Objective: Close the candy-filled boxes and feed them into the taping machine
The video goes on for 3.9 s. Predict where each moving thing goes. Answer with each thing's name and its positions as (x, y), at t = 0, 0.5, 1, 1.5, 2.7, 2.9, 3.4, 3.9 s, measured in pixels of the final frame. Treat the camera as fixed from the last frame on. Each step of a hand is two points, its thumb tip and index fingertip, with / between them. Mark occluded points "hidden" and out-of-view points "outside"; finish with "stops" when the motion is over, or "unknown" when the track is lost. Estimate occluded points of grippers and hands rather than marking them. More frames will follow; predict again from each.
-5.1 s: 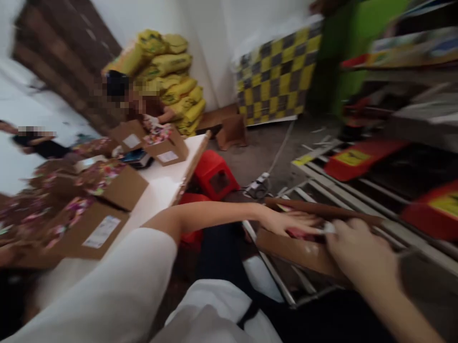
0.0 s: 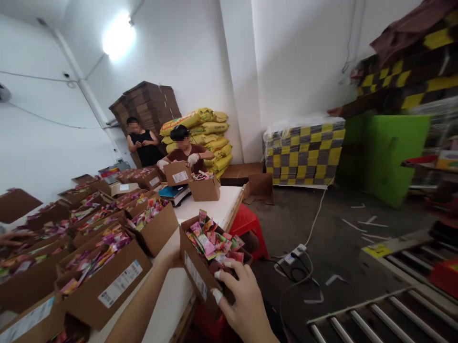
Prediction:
cardboard box of candy: (211, 257) (306, 297) outside outside outside outside outside outside
left hand: (187, 227)/(187, 237) (247, 251)/(255, 261) unknown
right hand: (221, 286)/(216, 276) outside unknown

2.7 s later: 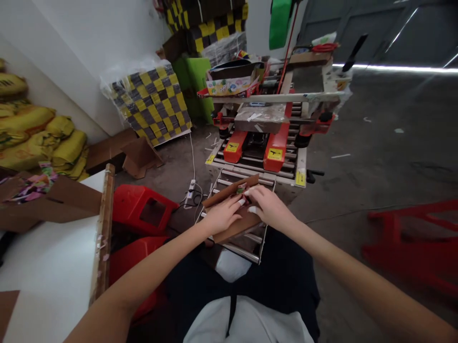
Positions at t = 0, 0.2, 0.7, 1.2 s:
cardboard box of candy: (235, 210) (236, 209) (237, 213) (240, 220)
left hand: (241, 216)/(245, 200) (240, 213)/(226, 188) (241, 217)/(229, 206) (236, 207)/(230, 206)
right hand: (249, 205)/(244, 195) (244, 201)/(236, 197) (244, 200)/(242, 204) (249, 199)/(240, 190)

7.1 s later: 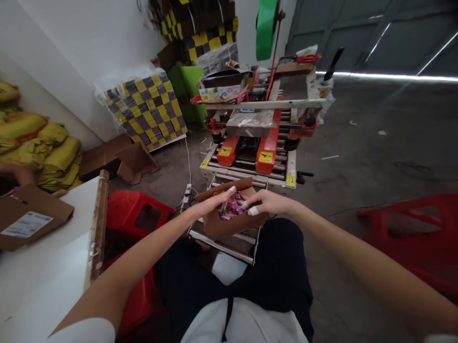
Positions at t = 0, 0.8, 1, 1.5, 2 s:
left hand: (233, 204)/(237, 191) (237, 223)/(243, 212) (233, 212)/(242, 206) (234, 214)/(235, 204) (226, 209)/(214, 200)
right hand: (248, 214)/(241, 210) (249, 220)/(246, 201) (245, 210)/(246, 200) (243, 207)/(237, 206) (232, 208)/(223, 209)

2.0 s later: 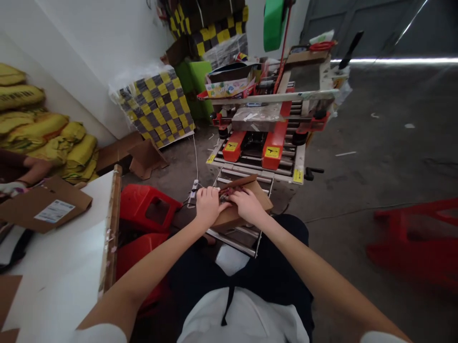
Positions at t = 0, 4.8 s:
left hand: (229, 203)/(217, 194) (46, 305)/(45, 308)
right hand: (235, 202)/(226, 203) (104, 299)/(100, 281)

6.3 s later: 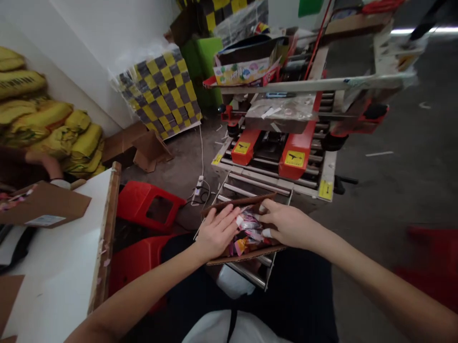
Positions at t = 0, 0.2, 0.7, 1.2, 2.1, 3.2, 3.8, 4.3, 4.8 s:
cardboard box of candy: (243, 231) (244, 233) (242, 218) (243, 221) (241, 219) (249, 218) (255, 215) (257, 194) (264, 160)
left hand: (237, 230)/(240, 218) (242, 237)/(244, 226) (239, 217)/(247, 222) (243, 235)/(241, 218) (256, 248)/(247, 220) (242, 207)/(242, 204) (251, 209)/(249, 199) unknown
right hand: (265, 229)/(260, 228) (262, 243)/(259, 227) (259, 227)/(258, 218) (263, 213)/(261, 201) (249, 208)/(252, 186) (260, 227)/(253, 208) (239, 242)/(252, 206) (253, 225)/(248, 195) (245, 219)/(244, 205)

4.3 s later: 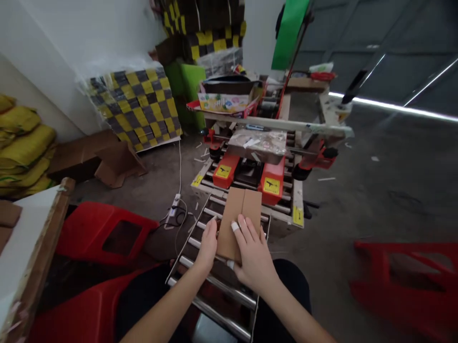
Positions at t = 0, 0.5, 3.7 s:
cardboard box of candy: (240, 223) (246, 187) hidden
right hand: (236, 259)/(231, 224) (226, 250)/(225, 233) (221, 331)/(216, 315)

